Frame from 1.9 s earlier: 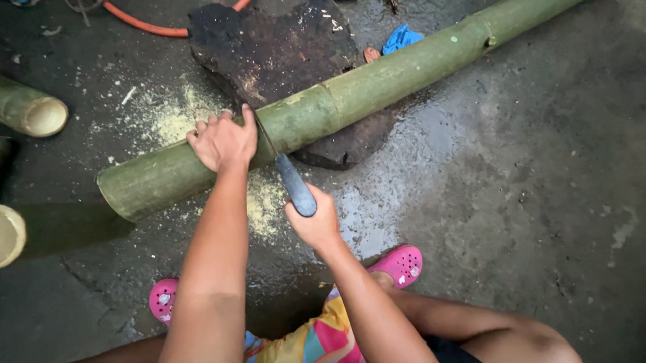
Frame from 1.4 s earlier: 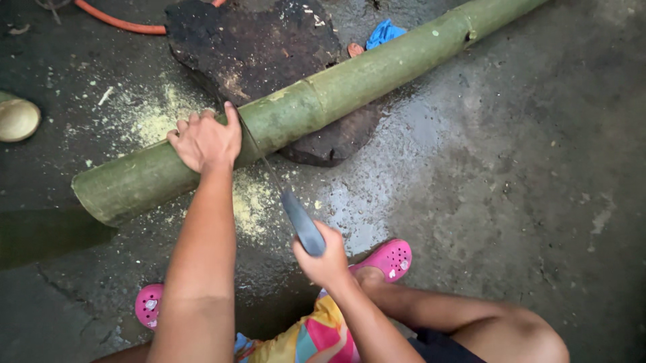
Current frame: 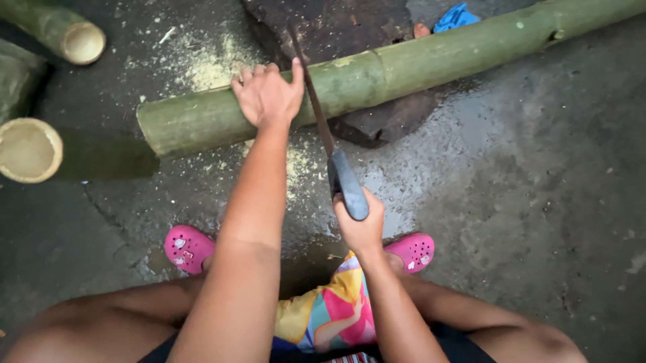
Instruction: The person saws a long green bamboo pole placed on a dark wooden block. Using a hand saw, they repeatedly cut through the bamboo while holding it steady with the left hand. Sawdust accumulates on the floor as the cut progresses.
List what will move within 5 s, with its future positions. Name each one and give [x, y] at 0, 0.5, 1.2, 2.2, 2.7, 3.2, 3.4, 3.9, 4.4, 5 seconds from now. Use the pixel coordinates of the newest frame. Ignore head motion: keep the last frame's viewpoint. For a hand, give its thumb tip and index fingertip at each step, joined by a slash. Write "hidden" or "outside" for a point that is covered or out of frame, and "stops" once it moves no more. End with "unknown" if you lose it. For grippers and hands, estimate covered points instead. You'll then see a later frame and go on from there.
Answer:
hand saw with gray handle: [333, 151] [323, 119] [315, 103] [326, 120] [326, 132] [335, 168] [341, 182] [321, 108] [328, 135] [341, 182]
long green bamboo pole: [384, 74] [379, 76] [362, 80] [366, 83] [355, 84] [349, 85] stops
right hand: [339, 201]/[343, 202] [328, 167]/[333, 157] [316, 150]/[319, 145] [327, 168]/[333, 165] [328, 179]/[334, 179] [338, 215]/[341, 211] [345, 234]/[347, 229] [323, 157]/[326, 155] [332, 185]/[335, 183] [344, 229]/[348, 227]

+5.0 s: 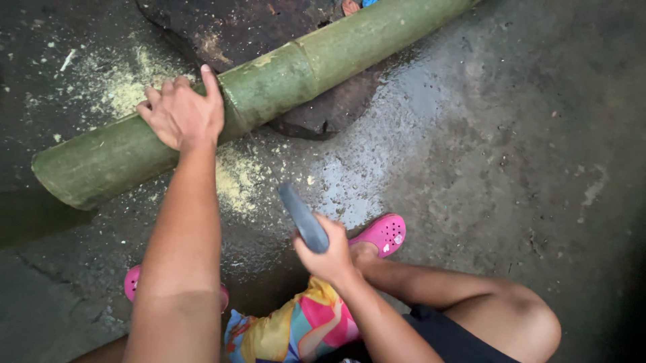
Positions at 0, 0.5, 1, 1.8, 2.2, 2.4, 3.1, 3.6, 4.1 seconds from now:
hand saw with gray handle: [284, 187] [238, 106] [280, 175] [280, 183] [239, 112] [254, 135] [305, 187] [313, 181] [306, 175]
long green bamboo pole: [273, 82] [272, 81] [271, 83] [269, 83] [266, 82] [274, 83] [268, 80] [279, 75] [315, 64]
left hand: [204, 69]/[182, 83] [205, 68]/[182, 83] [204, 68]/[182, 83] [203, 70]/[182, 85] [201, 69]/[179, 85] [203, 69]/[179, 78] [209, 73]/[179, 80] [211, 97]/[151, 86] [168, 71]/[171, 82]
right hand: [296, 233]/[300, 229] [250, 156]/[254, 152] [294, 222]/[296, 216] [292, 228]/[296, 224] [252, 160]/[257, 157] [267, 187]/[275, 178] [322, 241]/[322, 234] [326, 229]/[328, 224] [315, 221]/[319, 217]

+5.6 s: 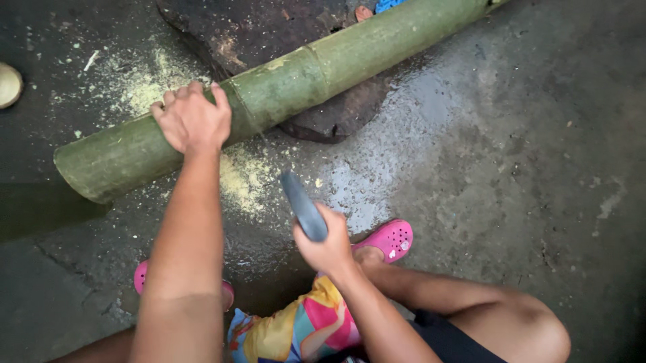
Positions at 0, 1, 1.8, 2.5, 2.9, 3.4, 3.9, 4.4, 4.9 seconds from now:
hand saw with gray handle: [287, 176] [266, 133] [254, 114] [283, 163] [258, 113] [272, 144] [278, 153] [244, 86] [289, 174]
left hand: [213, 86]/[194, 90] [242, 143]/[205, 78] [246, 143]/[205, 77] stops
right hand: [294, 223]/[299, 218] [276, 183]/[282, 178] [263, 161]/[269, 151] [292, 208]/[296, 198] [267, 162]/[274, 152] [280, 193]/[289, 183] [287, 200]/[294, 197] [256, 134]/[262, 129] [298, 225]/[302, 217]

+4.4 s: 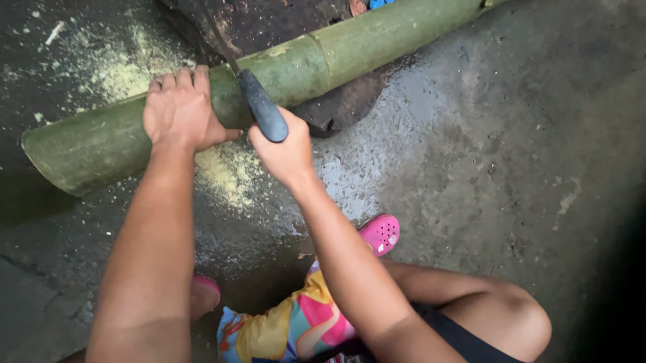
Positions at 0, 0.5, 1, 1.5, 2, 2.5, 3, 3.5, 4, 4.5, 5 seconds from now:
hand saw with gray handle: [244, 77] [290, 173] [254, 96] [267, 119] [290, 168] [239, 64] [293, 175] [256, 96] [258, 101] [328, 94] [324, 118]
left hand: [237, 137]/[194, 64] [239, 135]/[197, 62] [240, 136]/[199, 65] [240, 134]/[198, 62] [240, 132]/[197, 59] [239, 131]/[194, 58] [239, 134]/[196, 62] [239, 137]/[196, 63] [241, 135]/[197, 61] [260, 119]/[202, 56] [267, 127]/[255, 106]
right hand: [256, 130]/[261, 123] [299, 225]/[303, 217] [263, 145]/[268, 132] [271, 172]/[277, 163] [300, 218]/[303, 213] [250, 121]/[255, 113] [302, 227]/[304, 221] [263, 149]/[267, 139] [268, 151]/[274, 147] [338, 149]/[339, 151] [330, 171]/[334, 170]

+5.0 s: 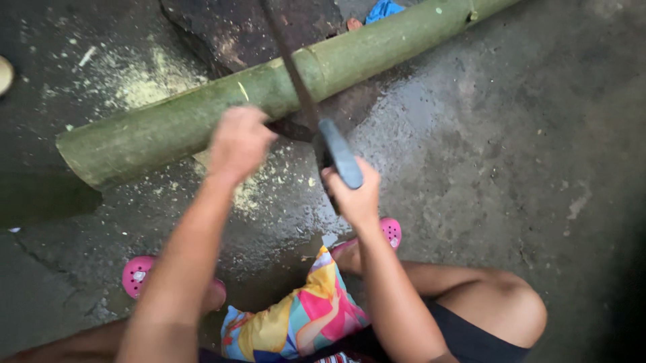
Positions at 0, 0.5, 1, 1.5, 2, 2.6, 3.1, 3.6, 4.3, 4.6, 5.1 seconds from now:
hand saw with gray handle: [321, 124] [284, 150] [287, 165] [270, 126] [253, 98] [291, 169] [270, 125] [258, 99] [277, 127] [258, 99] [274, 120]
left hand: [272, 136]/[262, 118] [241, 145]/[205, 79] [243, 142]/[205, 78] [242, 144]/[206, 83] [242, 143]/[204, 80] [244, 142]/[205, 78] stops
right hand: [328, 172]/[332, 171] [295, 200]/[297, 196] [292, 204]/[299, 201] [280, 175]/[286, 161] [260, 145]/[266, 134] [300, 214]/[304, 208] [276, 172]/[283, 164] [266, 143]/[273, 133] [288, 174]/[293, 166] [270, 147]/[276, 137] [284, 169]/[290, 160]

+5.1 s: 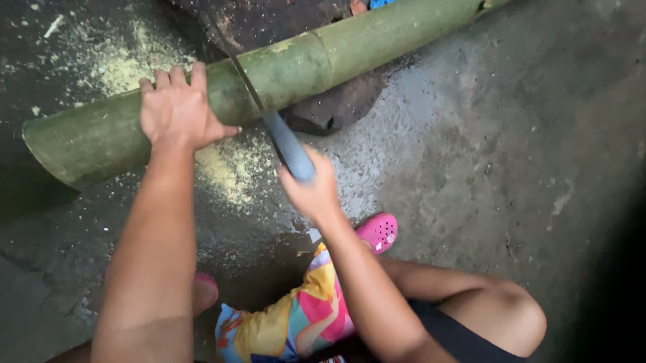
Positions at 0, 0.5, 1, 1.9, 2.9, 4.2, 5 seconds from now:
hand saw with gray handle: [270, 115] [293, 175] [239, 70] [252, 92] [282, 154] [237, 58] [348, 127]
long green bamboo pole: [285, 71] [288, 75] [284, 71] [284, 71] [285, 72] [289, 66] [340, 66]
left hand: [237, 134]/[192, 62] [235, 136]/[190, 60] [232, 137]/[187, 64] [233, 136]/[188, 63] [236, 135]/[192, 62] [234, 138]/[185, 60] [314, 189]/[303, 184]
right hand: [282, 169]/[287, 159] [300, 221]/[304, 216] [248, 125]/[253, 108] [262, 146]/[267, 137] [291, 206]/[297, 198] [245, 104]/[252, 98] [359, 183]/[362, 184]

